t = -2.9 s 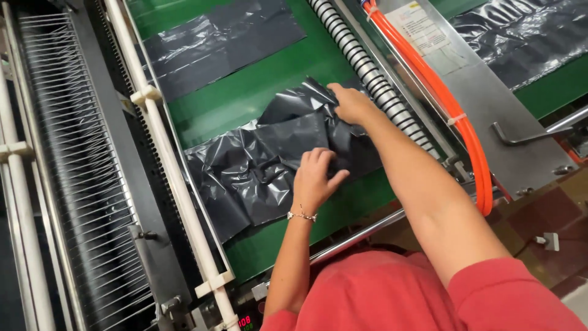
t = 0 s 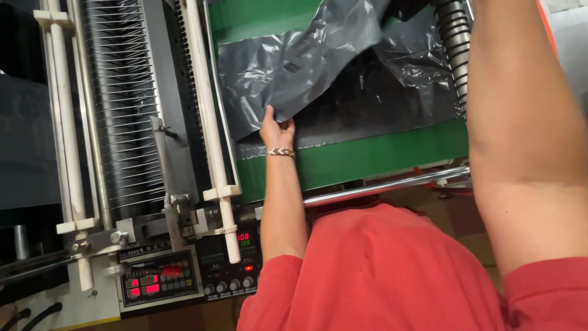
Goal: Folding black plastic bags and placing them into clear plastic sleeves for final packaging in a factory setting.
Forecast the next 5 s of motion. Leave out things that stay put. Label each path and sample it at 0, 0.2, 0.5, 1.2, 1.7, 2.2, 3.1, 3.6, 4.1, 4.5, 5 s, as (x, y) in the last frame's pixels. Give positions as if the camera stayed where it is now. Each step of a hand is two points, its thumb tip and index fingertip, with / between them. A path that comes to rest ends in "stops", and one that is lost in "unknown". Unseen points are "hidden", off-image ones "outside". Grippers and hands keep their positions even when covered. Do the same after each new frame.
black plastic bag: (312, 64) (318, 78) (305, 81) (329, 95) (330, 104) (322, 100) (327, 105) (328, 103) (323, 99) (327, 101) (327, 105)
left hand: (269, 102)/(272, 110) (268, 100)/(266, 108) (256, 108)/(252, 115) (280, 139)/(272, 149) (352, 124)/(327, 110) (353, 106)/(330, 79) (360, 103)/(342, 75) (362, 102)/(342, 75) (345, 99)/(319, 76) (324, 93)/(301, 74) (315, 92)/(291, 74)

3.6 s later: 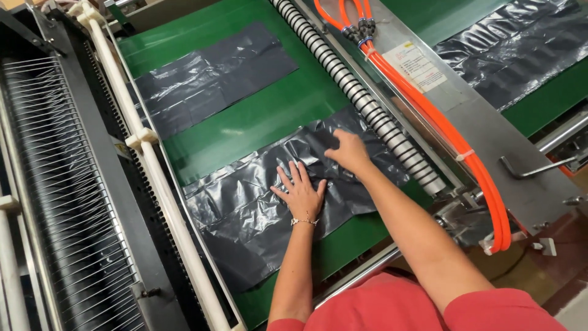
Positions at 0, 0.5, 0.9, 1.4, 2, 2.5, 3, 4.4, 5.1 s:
black plastic bag: (296, 191) (291, 189) (294, 189) (296, 191) (307, 182) (310, 183) (314, 185) (312, 177) (299, 172)
left hand: (325, 182)/(300, 164) (310, 184)/(281, 171) (289, 183)/(263, 173) (281, 185)/(254, 176) (266, 200)/(236, 196) (249, 237)/(225, 238) (294, 289)/(283, 289) (230, 262)/(220, 266) (258, 259)/(236, 259)
right hand: (329, 152)/(334, 141) (341, 136)/(361, 114) (304, 176)/(300, 157) (333, 148)/(339, 128) (340, 164)/(348, 145) (282, 210)/(278, 206) (237, 268)/(226, 261) (196, 187)/(197, 185) (186, 212)/(191, 215)

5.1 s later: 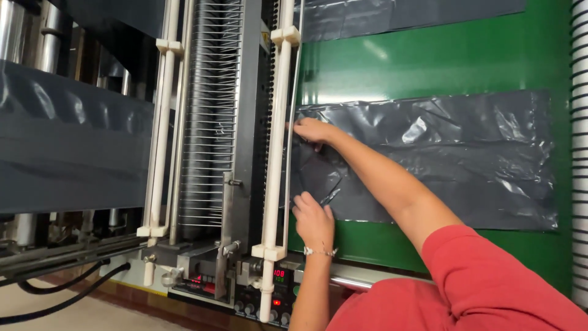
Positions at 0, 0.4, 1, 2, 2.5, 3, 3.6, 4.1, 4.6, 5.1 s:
black plastic bag: (423, 161) (424, 159) (422, 161) (407, 169) (402, 189) hidden hidden hidden hidden hidden
left hand: (328, 210)/(310, 200) (347, 209)/(337, 201) (322, 198)/(297, 179) (338, 199)/(315, 170) (416, 216)/(400, 173) unknown
right hand: (291, 133)/(294, 136) (283, 130)/(287, 132) (272, 154)/(277, 144) (443, 134)/(486, 119) (368, 325)/(358, 298) outside outside unknown

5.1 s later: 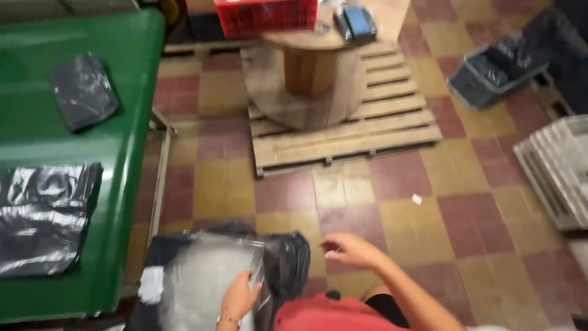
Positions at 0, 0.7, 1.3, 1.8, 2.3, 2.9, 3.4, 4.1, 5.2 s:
stack of black plastic bags: (41, 221) (41, 221) (5, 238) (6, 220) (72, 196) (52, 204) (63, 215) (69, 222) (72, 211)
left hand: (260, 283)/(253, 275) (263, 205)/(254, 204) (109, 191)/(71, 199) (90, 241)/(72, 236) (91, 197)/(95, 196) outside/(34, 231) outside/(10, 254) outside outside
right hand: (327, 254)/(321, 245) (246, 157)/(236, 156) (64, 184)/(84, 177) (47, 153)/(22, 138) (128, 129)/(98, 134) outside outside outside outside

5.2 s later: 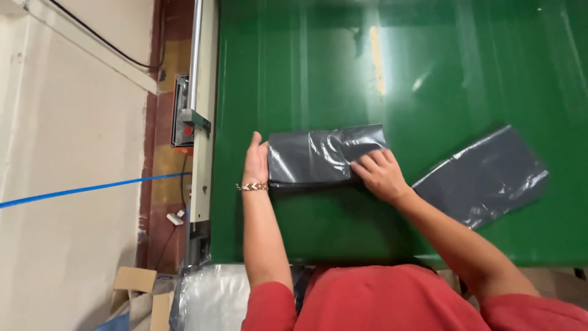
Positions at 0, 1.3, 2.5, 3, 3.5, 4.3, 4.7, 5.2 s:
stack of black plastic bags: (326, 158) (324, 160) (325, 164) (338, 192) (350, 179) stops
folded black plastic bags: (482, 179) (482, 179) (482, 179) (482, 179) (482, 179) (477, 187) (470, 184) (470, 182)
left hand: (257, 133)/(276, 135) (212, 124)/(184, 111) (286, 191)/(283, 193) (318, 176)/(324, 192) (323, 170)/(314, 176) (452, 240)/(461, 230) (455, 228)/(451, 229) (463, 224)/(457, 232)
right hand: (357, 164)/(354, 164) (321, 163)/(336, 129) (320, 166)/(332, 133) (338, 224)/(333, 222) (367, 185)/(358, 188) (493, 227)/(490, 200) (530, 197)/(519, 183) (527, 175)/(529, 180)

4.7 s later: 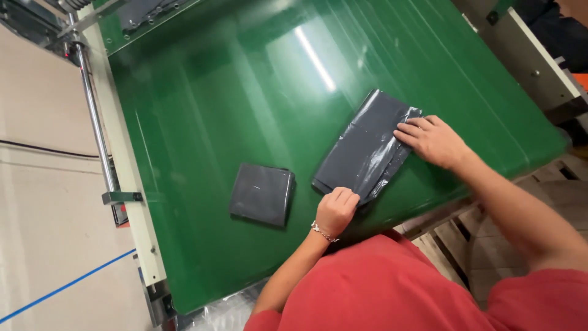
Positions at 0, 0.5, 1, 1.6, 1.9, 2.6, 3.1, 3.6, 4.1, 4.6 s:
stack of black plastic bags: (262, 195) (262, 195) (262, 195) (262, 195) (262, 195) (262, 195) (260, 199) (265, 195) (260, 205) (280, 212)
folded black plastic bags: (367, 150) (362, 149) (368, 147) (372, 146) (373, 147) (384, 151) (261, 183) (270, 177) (273, 180) (297, 189)
left hand: (355, 197)/(355, 199) (355, 192)/(354, 200) (371, 213)/(362, 196) (337, 152)/(344, 162) (344, 149)/(335, 152) (357, 164)/(346, 156) (234, 177)/(222, 178) (247, 165)/(235, 169) (252, 184)/(235, 176) (218, 315)/(221, 315)
right hand: (411, 142)/(398, 133) (395, 125)/(400, 128) (384, 187)/(363, 171) (390, 175)/(383, 173) (393, 150)/(390, 152) (380, 161)/(368, 122) (259, 186)/(261, 172) (263, 182)/(266, 173) (259, 203)/(240, 167) (275, 206)/(279, 199)

